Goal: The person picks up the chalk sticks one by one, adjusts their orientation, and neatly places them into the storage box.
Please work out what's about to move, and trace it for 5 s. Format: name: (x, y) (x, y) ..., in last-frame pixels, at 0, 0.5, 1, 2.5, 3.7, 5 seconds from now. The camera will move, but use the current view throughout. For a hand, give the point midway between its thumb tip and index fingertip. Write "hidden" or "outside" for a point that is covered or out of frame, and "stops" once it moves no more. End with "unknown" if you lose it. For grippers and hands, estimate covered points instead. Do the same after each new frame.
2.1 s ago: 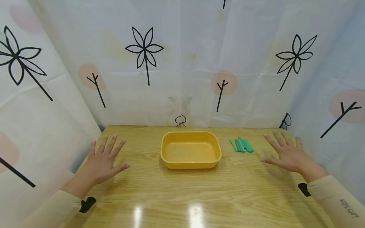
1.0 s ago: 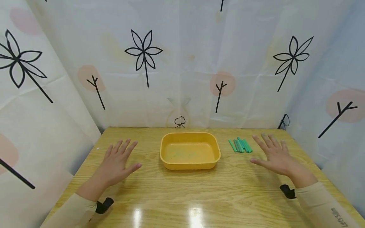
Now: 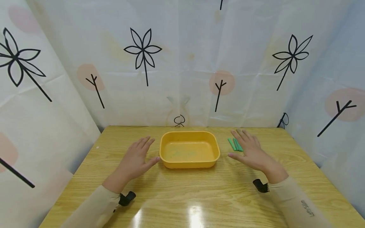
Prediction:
left hand: (156, 149) (163, 148) (167, 148) (166, 151) stops
right hand: (230, 142) (219, 145) (211, 147) (211, 150) (215, 148) (243, 130)

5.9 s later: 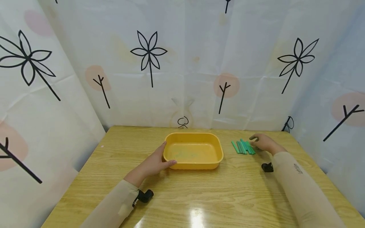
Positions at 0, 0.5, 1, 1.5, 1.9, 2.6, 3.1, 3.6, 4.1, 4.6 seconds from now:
green chalk stick: (252, 148) (252, 147) (253, 148) (255, 149) (255, 146) (241, 134) (228, 130) (210, 129) (193, 135) (183, 142)
right hand: (250, 142) (250, 144) (251, 146) (253, 149) (252, 145) (239, 132) (226, 127) (207, 126) (191, 131) (181, 141)

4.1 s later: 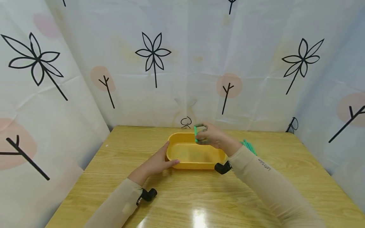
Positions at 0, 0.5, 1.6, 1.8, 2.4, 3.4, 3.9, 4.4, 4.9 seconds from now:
green chalk stick: (196, 134) (187, 142) (183, 152) (174, 152) stops
right hand: (194, 131) (185, 140) (182, 150) (184, 148) (192, 141) (220, 128) (238, 124) (248, 127) (250, 133)

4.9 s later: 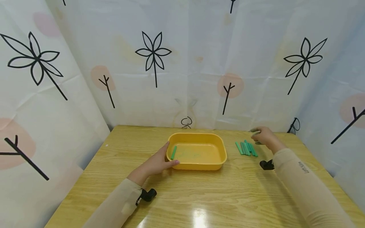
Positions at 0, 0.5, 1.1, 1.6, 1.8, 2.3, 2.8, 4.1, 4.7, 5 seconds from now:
green chalk stick: (254, 150) (254, 150) (254, 150) (254, 151) (255, 151) (258, 149) (256, 140) (216, 129) (199, 136) (193, 140)
right hand: (251, 134) (252, 140) (254, 147) (255, 150) (255, 151) (258, 147) (254, 137) (215, 126) (197, 132) (191, 137)

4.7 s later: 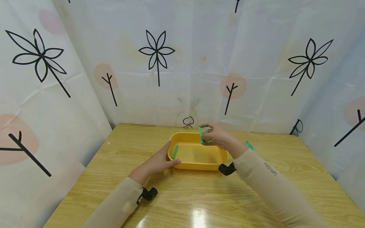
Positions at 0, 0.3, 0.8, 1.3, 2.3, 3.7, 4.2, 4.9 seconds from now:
green chalk stick: (201, 136) (195, 139) (189, 147) (186, 151) (183, 154) stops
right hand: (199, 132) (193, 136) (187, 144) (184, 149) (186, 148) (214, 131) (230, 125) (248, 131)

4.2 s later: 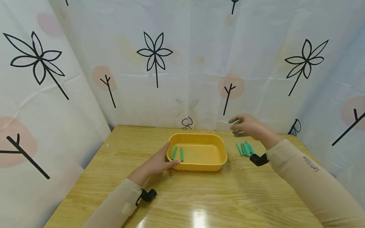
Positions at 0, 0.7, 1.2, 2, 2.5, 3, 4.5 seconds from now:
green chalk stick: (252, 150) (252, 150) (252, 150) (252, 150) (252, 151) (252, 151) (237, 135)
right hand: (229, 125) (247, 131) (253, 137) (253, 147) (252, 150) (253, 151) (236, 134)

